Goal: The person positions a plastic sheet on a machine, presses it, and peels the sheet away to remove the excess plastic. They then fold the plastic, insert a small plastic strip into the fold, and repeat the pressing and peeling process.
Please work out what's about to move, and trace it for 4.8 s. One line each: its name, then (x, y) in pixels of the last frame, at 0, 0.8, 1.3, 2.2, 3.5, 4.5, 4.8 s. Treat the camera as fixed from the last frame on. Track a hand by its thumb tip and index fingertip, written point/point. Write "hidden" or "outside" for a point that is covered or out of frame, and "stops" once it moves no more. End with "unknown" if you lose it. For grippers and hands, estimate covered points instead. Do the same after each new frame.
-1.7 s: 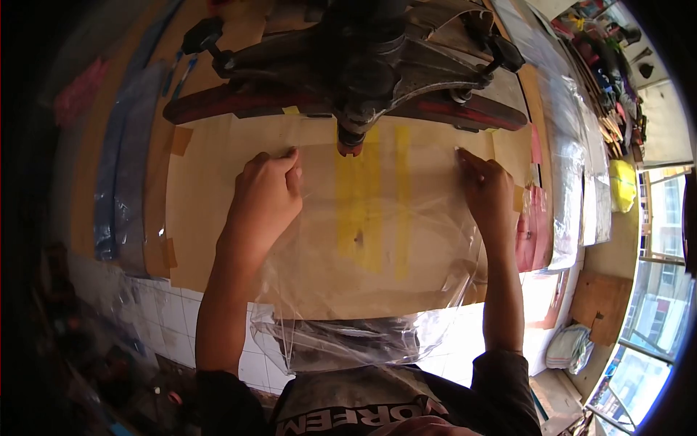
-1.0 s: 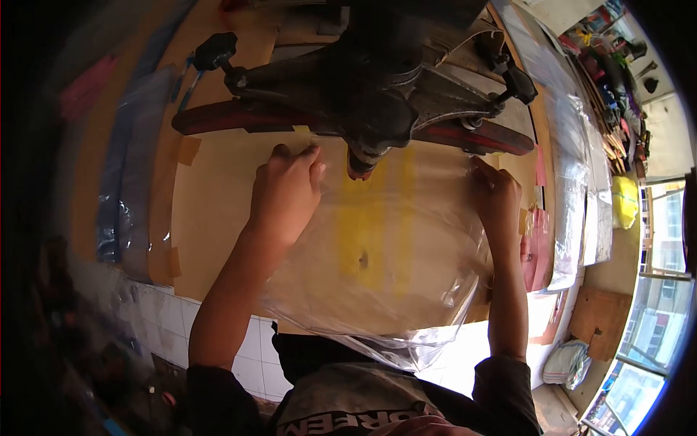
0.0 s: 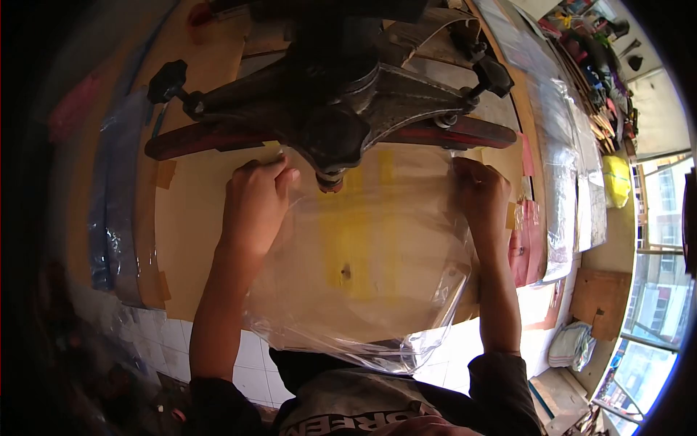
left hand: (294, 169)/(285, 157) (293, 169)/(287, 154) (288, 169)/(280, 160) (282, 167)/(281, 168) (245, 233)/(240, 212) (183, 266)/(187, 256) (184, 265)/(187, 255)
right hand: (465, 167)/(463, 158) (472, 170)/(463, 156) (465, 166)/(461, 152) (466, 166)/(459, 153) (503, 203)/(502, 188) (544, 265)/(528, 267) (546, 268)/(527, 264)

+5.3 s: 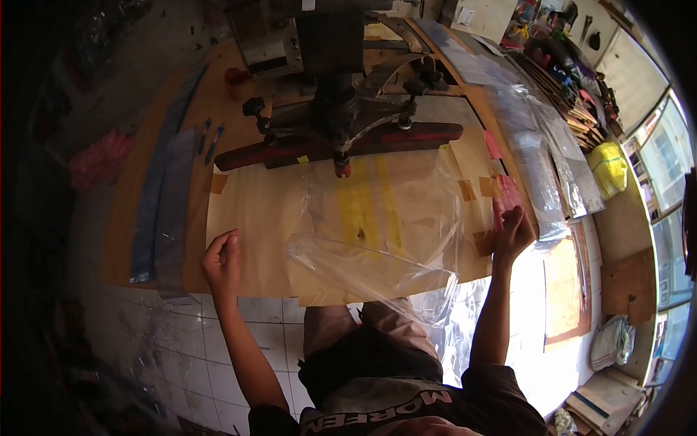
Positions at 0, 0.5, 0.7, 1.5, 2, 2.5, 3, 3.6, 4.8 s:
clear plastic bag: (377, 233) (377, 233) (377, 233) (377, 233) (380, 231) (379, 233) (395, 285) (407, 302) (446, 360)
left hand: (234, 233)/(238, 231) (233, 233)/(238, 231) (233, 234)/(238, 231) (233, 232)/(239, 230) (314, 170)/(310, 185) (317, 174)/(310, 185) (295, 261)/(292, 260) (309, 266)/(306, 244) (328, 390)/(338, 367)
right hand: (519, 204)/(506, 214) (519, 204)/(506, 213) (518, 204)/(506, 214) (512, 195)/(503, 206) (440, 164)/(447, 162) (439, 160)/(440, 170) (528, 219)/(515, 225) (565, 225)/(556, 234) (624, 297)/(618, 291)

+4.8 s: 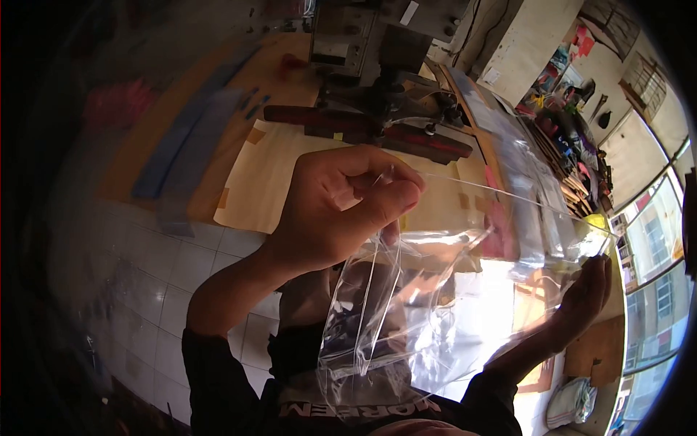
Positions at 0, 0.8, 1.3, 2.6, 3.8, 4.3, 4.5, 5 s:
clear plastic bag: (452, 294) (515, 297) (543, 323) (489, 350) (513, 265) (518, 253) (511, 258) (495, 228)
left hand: (408, 192)/(411, 187) (521, 296)/(522, 232) (534, 274)/(534, 261) (430, 303)/(431, 296) (472, 306)/(479, 262) (465, 278)/(489, 258) (479, 284)/(520, 287) (465, 216)/(489, 152)
right hand: (599, 258)/(593, 254) (595, 193)/(589, 185) (622, 223)/(612, 226) (582, 333)/(586, 332) (595, 213)/(594, 200) (609, 176)/(605, 163) (600, 162)/(591, 148) (592, 186)/(587, 175)

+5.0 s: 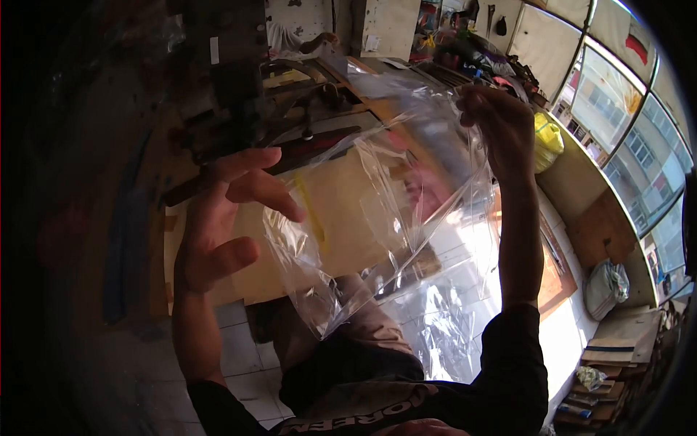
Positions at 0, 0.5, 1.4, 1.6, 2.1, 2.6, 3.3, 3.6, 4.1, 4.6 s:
clear plastic bag: (376, 207) (341, 208) (324, 305) (321, 309) (306, 304) (332, 305) (339, 296) (337, 297) (331, 297) (326, 285)
left hand: (257, 248)/(281, 154) (242, 203)/(195, 144) (208, 289)/(226, 274) (207, 297)/(220, 282) (194, 288)/(206, 273) (175, 282)/(185, 269) (172, 290)/(181, 276) (169, 288)/(181, 277) (164, 281)/(184, 277) (178, 281)/(189, 268)
right hand: (472, 96)/(463, 87) (477, 104)/(470, 90) (522, 152)/(512, 132) (513, 165)/(502, 144) (466, 171)/(451, 150) (443, 189)/(427, 179) (449, 192)/(433, 178) (441, 196)/(431, 180) (430, 197)/(415, 181) (412, 185)/(398, 173)

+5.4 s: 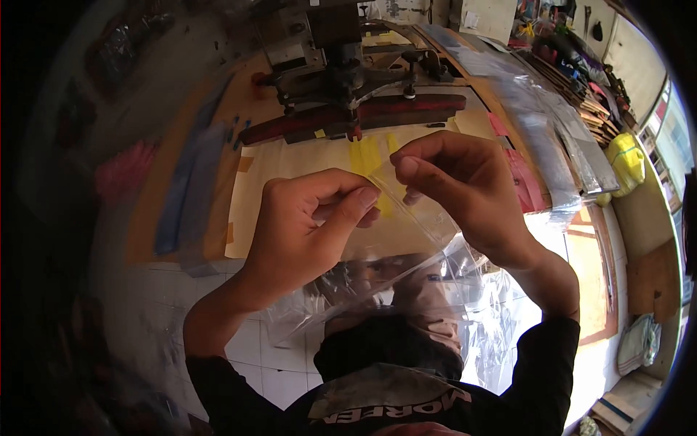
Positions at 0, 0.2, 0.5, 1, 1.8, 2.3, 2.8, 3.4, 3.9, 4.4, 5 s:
clear plastic bag: (381, 267) (379, 246) (379, 229) (385, 232) (384, 236) (381, 238) (378, 239) (412, 250) (396, 237) (402, 238) (410, 229)
left hand: (367, 192)/(371, 193) (369, 183)/(373, 181) (371, 157)/(375, 157) (376, 160)/(377, 165) (370, 163)/(374, 168) unknown
right hand: (404, 163)/(394, 160) (401, 151)/(393, 148) (401, 142)/(393, 137) (407, 148)/(395, 142) (403, 150)/(394, 145) unknown

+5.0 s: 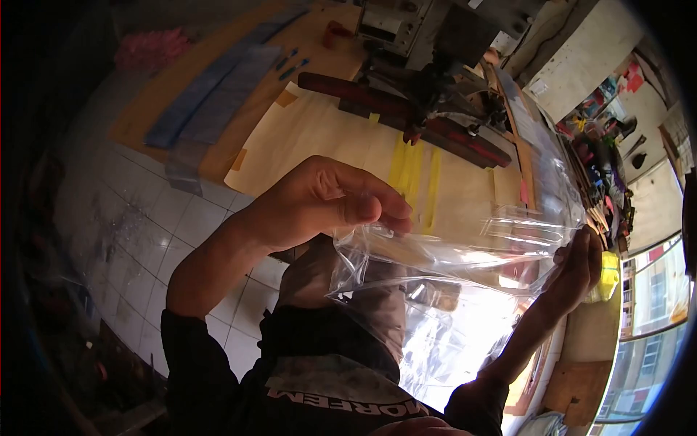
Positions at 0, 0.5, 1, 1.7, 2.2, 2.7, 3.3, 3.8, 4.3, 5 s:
clear plastic bag: (457, 262) (445, 265) (392, 320) (408, 296) (421, 266) (417, 258) (424, 260) (418, 255) (432, 255) (435, 283)
left hand: (380, 206)/(400, 205) (366, 178)/(383, 186) (314, 193)/(323, 209) (333, 210)/(332, 197) (352, 184)/(356, 188) (363, 176)/(359, 186) (369, 181)/(377, 200) (357, 176)/(368, 193) (345, 173)/(361, 182) (341, 146)/(349, 158)
right hand: (587, 231)/(583, 224) (587, 235)/(581, 229) (543, 352)/(570, 348) (544, 272)/(540, 266) (550, 252)/(544, 247) (543, 245)/(539, 239) (546, 246)/(541, 242) (545, 244)/(540, 240) (549, 247)/(545, 243) (568, 245)/(565, 239)

